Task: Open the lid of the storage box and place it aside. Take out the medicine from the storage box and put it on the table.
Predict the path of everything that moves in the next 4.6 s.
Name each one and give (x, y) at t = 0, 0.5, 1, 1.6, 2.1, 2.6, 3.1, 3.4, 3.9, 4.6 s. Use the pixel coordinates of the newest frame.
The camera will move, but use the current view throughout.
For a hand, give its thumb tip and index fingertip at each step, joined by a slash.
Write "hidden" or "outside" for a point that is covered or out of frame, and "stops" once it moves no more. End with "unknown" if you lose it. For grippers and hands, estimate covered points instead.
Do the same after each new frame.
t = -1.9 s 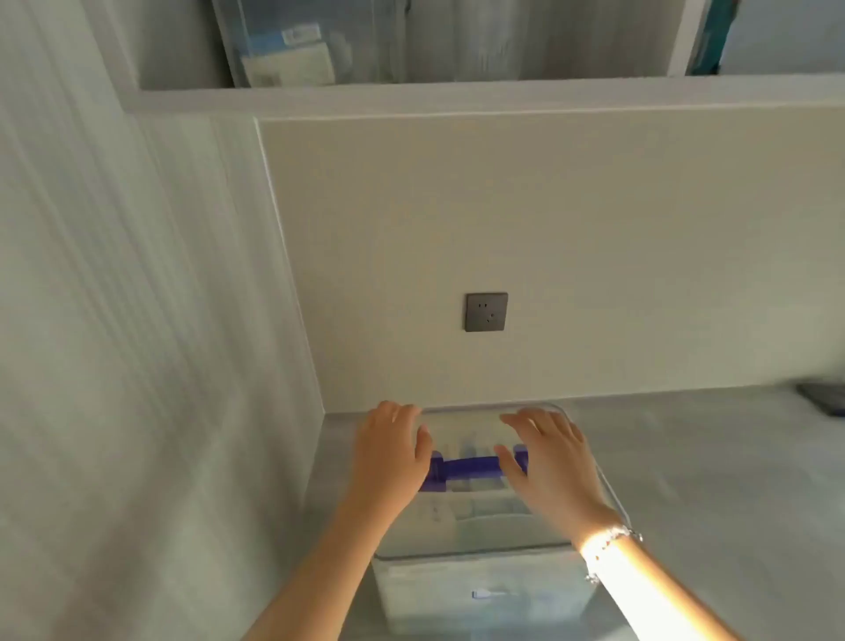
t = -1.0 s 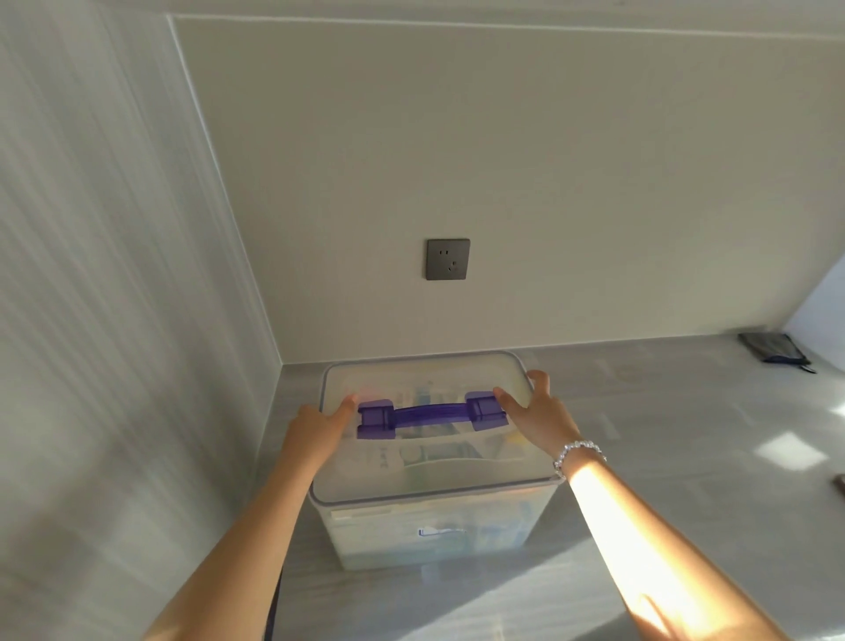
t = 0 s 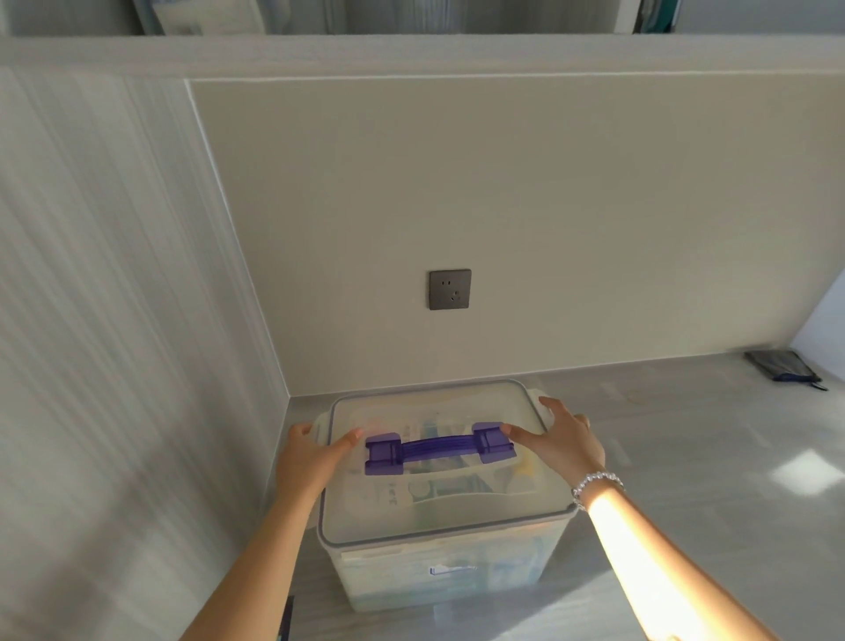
clear lid with purple handle: (441, 456) (439, 456) (432, 462) (428, 470) (467, 425) (665, 416) (631, 447) (603, 465) (597, 470) (597, 470)
translucent storage box: (445, 539) (442, 533) (427, 523) (414, 513) stops
left hand: (358, 428)/(316, 426) (387, 398)/(369, 381) (387, 416)/(356, 418) (386, 413)/(355, 429) (419, 373)/(391, 381) (604, 396)/(557, 385) (604, 447)/(566, 446) (588, 468)/(539, 464) (594, 472)/(535, 454) (524, 478)/(505, 464)
right hand: (501, 424)/(539, 395) (487, 426)/(520, 401) (483, 440)/(494, 405) (486, 446)/(528, 481) (544, 399)/(575, 432) (714, 380)/(742, 388) (661, 445)/(666, 431) (635, 474)/(636, 440) (620, 482)/(630, 440) (547, 454)/(526, 423)

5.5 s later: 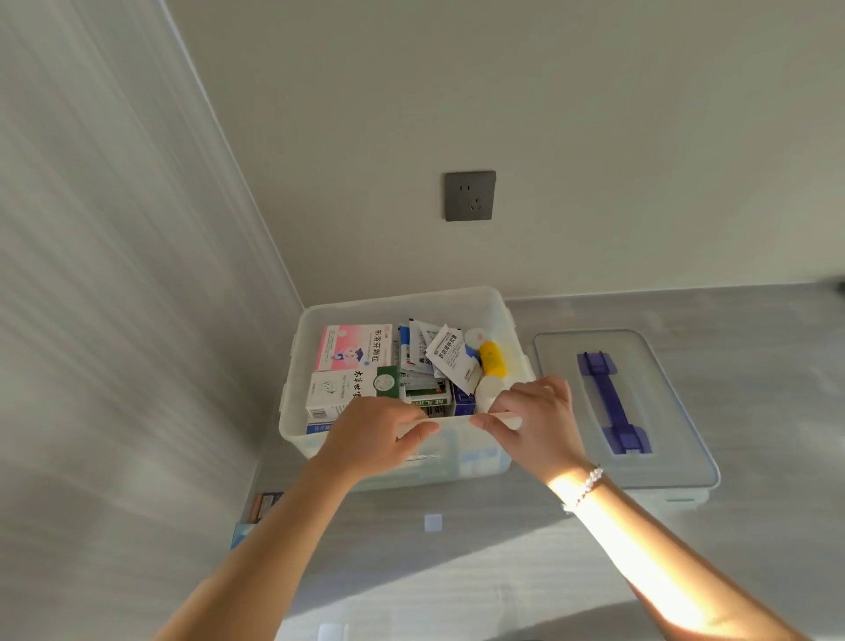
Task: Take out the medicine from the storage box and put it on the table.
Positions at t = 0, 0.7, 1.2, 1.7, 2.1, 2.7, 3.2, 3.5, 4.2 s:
small white and green medicine box: (354, 389) (362, 390) (358, 388) (344, 360) (313, 488) (356, 551) stops
white, blue and green tablet box: hidden hidden (340, 416) (340, 416) (340, 416) (340, 416) (340, 416) (340, 416) (356, 412)
left hand: (436, 419)/(429, 419) (377, 386)/(375, 361) (373, 400)/(369, 360) (325, 350)/(310, 328) (277, 483)/(265, 466) (336, 546)/(334, 548) (318, 498)/(330, 496) (306, 439)/(317, 433) (326, 384)/(311, 354)
right hand: (471, 413)/(495, 419) (401, 387)/(402, 366) (372, 384)/(386, 376) (384, 345)/(396, 331) (353, 467)/(379, 454) (380, 541)/(400, 528) (372, 509)/(383, 500) (347, 455)/(352, 449) (380, 401)/(391, 412)

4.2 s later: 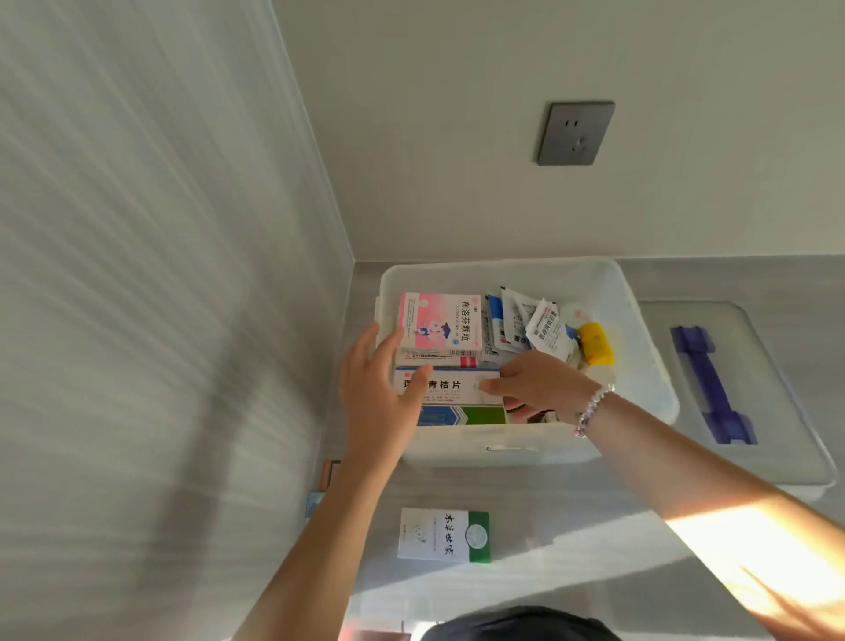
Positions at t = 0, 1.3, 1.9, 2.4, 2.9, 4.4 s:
white, blue and green tablet box: (452, 394) (474, 417) (473, 535) (546, 523) (503, 527) (455, 529)
white, blue and green tablet box: hidden (423, 472) (410, 552) (435, 526) (437, 538) hidden
left hand: (426, 364)/(404, 328) (379, 421)/(385, 376) (379, 535)/(374, 503) (391, 517)/(388, 495) (409, 511)/(417, 518) (434, 367)/(413, 329)
right hand: (479, 382)/(490, 395) (523, 415)/(517, 401) (506, 541)/(501, 528) (587, 514)/(569, 503) (545, 506)/(532, 489) (481, 389)/(486, 393)

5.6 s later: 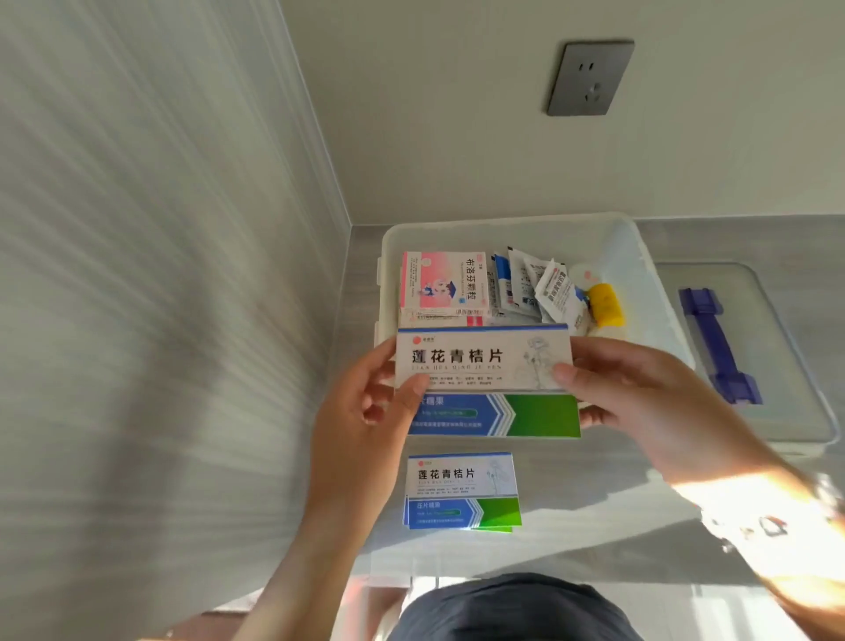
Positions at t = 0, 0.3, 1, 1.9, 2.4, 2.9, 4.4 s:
white, blue and green tablet box: (487, 381) (463, 484) (463, 491) stops
bunch of white and blue sachets: (545, 291) (545, 291) (545, 291) (545, 291) (545, 291) (545, 291) (537, 269)
left hand: (421, 378)/(411, 339) (412, 476)/(398, 463) (421, 479)/(404, 443) (477, 351)/(481, 349) (476, 359)/(479, 338) (478, 349)/(486, 335) (521, 275)/(516, 273)
right hand: (551, 374)/(537, 348) (510, 477)/(519, 456) (509, 469)/(517, 447) (495, 365)/(499, 363) (491, 376)/(486, 369) (487, 375)/(480, 369) (550, 257)/(540, 250)

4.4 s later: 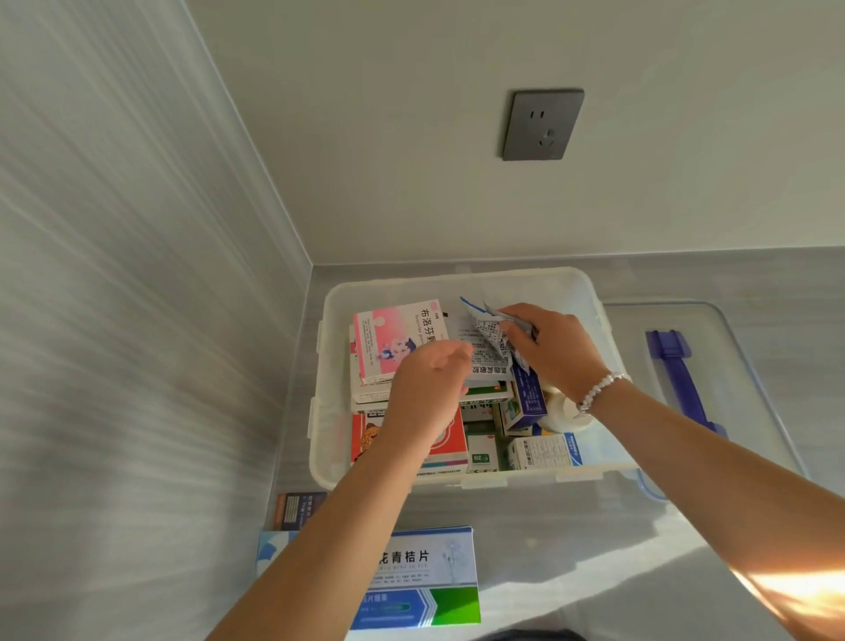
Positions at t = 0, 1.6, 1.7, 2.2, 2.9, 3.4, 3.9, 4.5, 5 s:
bunch of white and blue sachets: (494, 324) (551, 594) (548, 577) (547, 541) (538, 561) stops
bunch of white printed sachets: (481, 357) (481, 357) (481, 357) (481, 357) (481, 357) (481, 357) (477, 339) (477, 339) (489, 328)
left hand: (468, 344)/(467, 337) (550, 604)/(552, 577) (547, 596)/(547, 570) (541, 566)/(531, 555) (545, 540)/(563, 530) (500, 394)/(502, 386) (480, 392)/(463, 380) (488, 356)/(483, 364) (484, 354)/(476, 357)
right hand: (504, 316)/(495, 307) (573, 597)/(564, 515) (579, 583)/(564, 516) (569, 547)/(583, 517) (600, 560)/(595, 542) (553, 423)/(552, 393) (493, 350)/(500, 335) (479, 347)/(496, 316) (496, 335)/(520, 309)

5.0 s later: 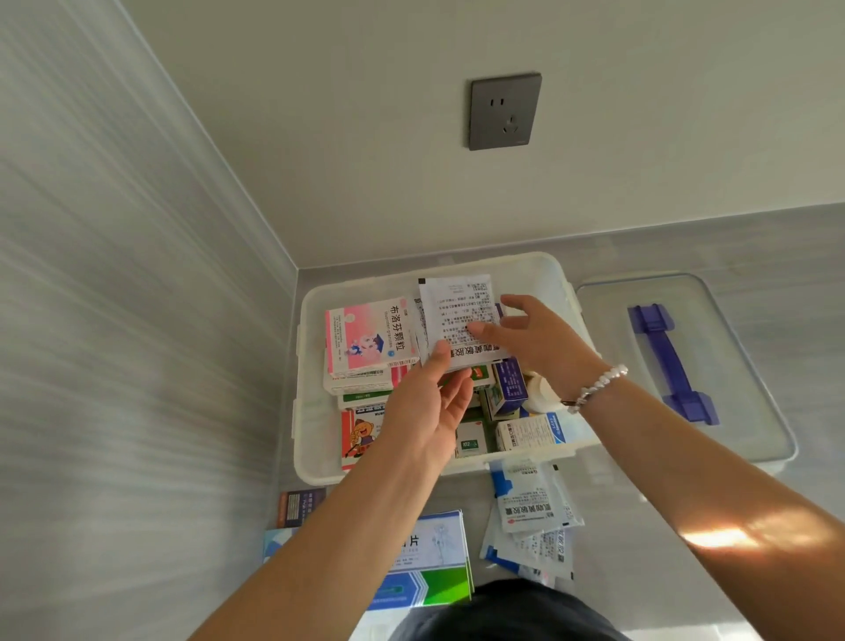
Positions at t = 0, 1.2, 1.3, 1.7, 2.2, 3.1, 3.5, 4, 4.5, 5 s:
bunch of white printed sachets: (461, 319) (528, 524) (529, 525) (536, 519) stops
pink cartoon medicine box: (372, 336) (372, 336) (372, 336) (372, 336) (372, 336) (370, 330) (434, 314) (595, 426) (652, 576) (665, 527)
white medicine box with pink stripes: (367, 379) (367, 379) (367, 379) (367, 379) (367, 379) (379, 370) (397, 353) (438, 467) (510, 585) (565, 541)
left hand: (454, 345)/(449, 348) (528, 554)/(490, 544) (528, 552)/(486, 540) (521, 537)/(531, 525) (404, 392)/(414, 388) (375, 354)/(375, 357) (399, 356)/(388, 346) (450, 552)/(403, 476) outside/(512, 632) (588, 588)/(568, 577)
right hand: (466, 326)/(493, 298) (530, 533)/(539, 504) (537, 536)/(550, 511) (565, 539)/(563, 521) (468, 416)/(464, 389) (391, 336)/(397, 337) (456, 333)/(457, 337) (641, 448)/(615, 439) (706, 596)/(689, 571) (708, 535)/(691, 522)

